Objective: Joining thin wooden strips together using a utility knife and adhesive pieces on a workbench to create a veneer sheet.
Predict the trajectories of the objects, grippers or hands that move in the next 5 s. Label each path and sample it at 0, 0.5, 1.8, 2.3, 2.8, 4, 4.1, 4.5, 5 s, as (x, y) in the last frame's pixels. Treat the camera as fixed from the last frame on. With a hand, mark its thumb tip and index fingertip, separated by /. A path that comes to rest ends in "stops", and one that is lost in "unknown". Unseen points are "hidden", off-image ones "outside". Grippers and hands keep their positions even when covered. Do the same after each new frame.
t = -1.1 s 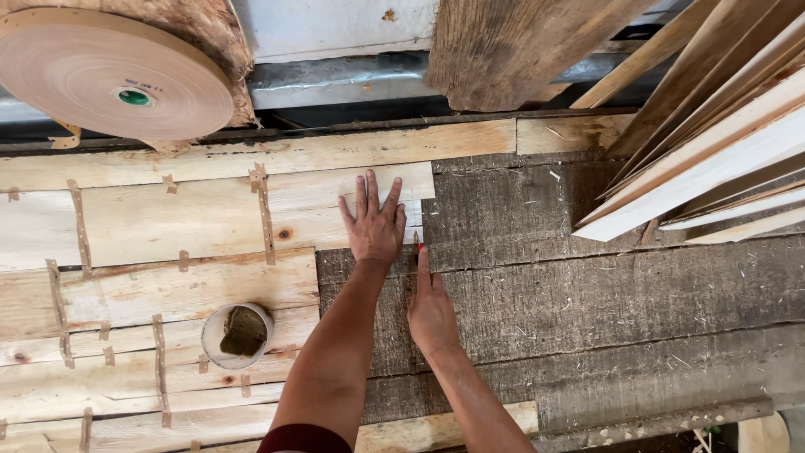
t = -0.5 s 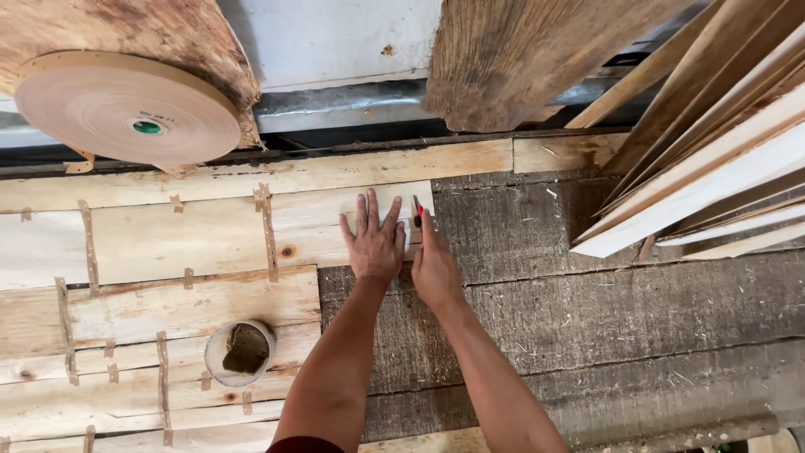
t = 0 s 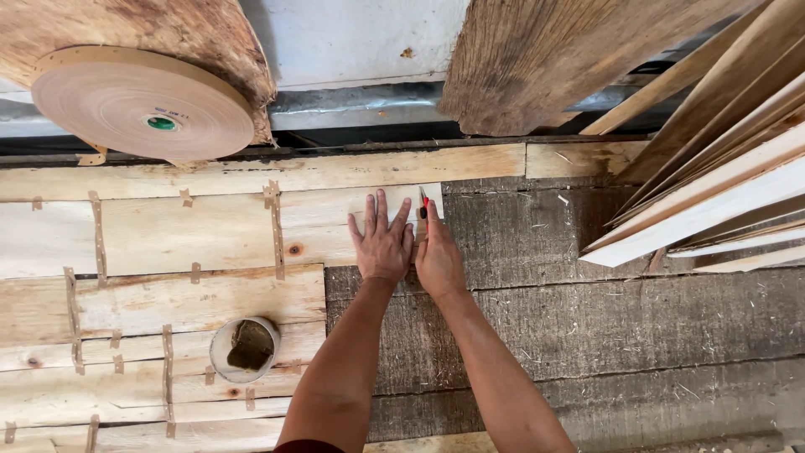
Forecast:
red utility knife: (424, 208) (424, 208) (428, 217) (424, 206) (423, 205) (427, 252) (427, 261) (427, 279) (432, 316)
right hand: (427, 241)/(436, 200) (424, 239)/(435, 198) (429, 250)/(442, 211) (425, 239)/(436, 199) (422, 236)/(435, 198) (427, 289)/(439, 247) (429, 299)/(440, 255) (427, 319)/(441, 277) (432, 340)/(440, 300)

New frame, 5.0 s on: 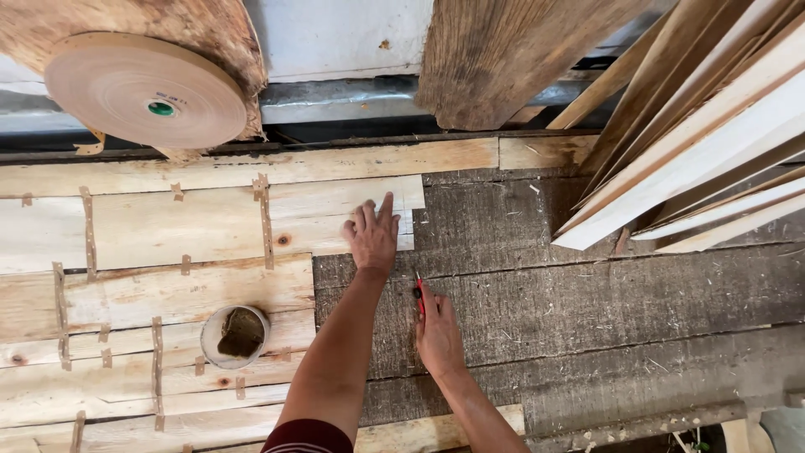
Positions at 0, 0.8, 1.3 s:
red utility knife: (420, 299) (429, 320) (429, 320)
left hand: (398, 218)/(389, 194) (388, 309)/(377, 281) outside/(295, 439)
right hand: (421, 323)/(427, 284) (462, 338)/(465, 317) (646, 393)/(630, 366)

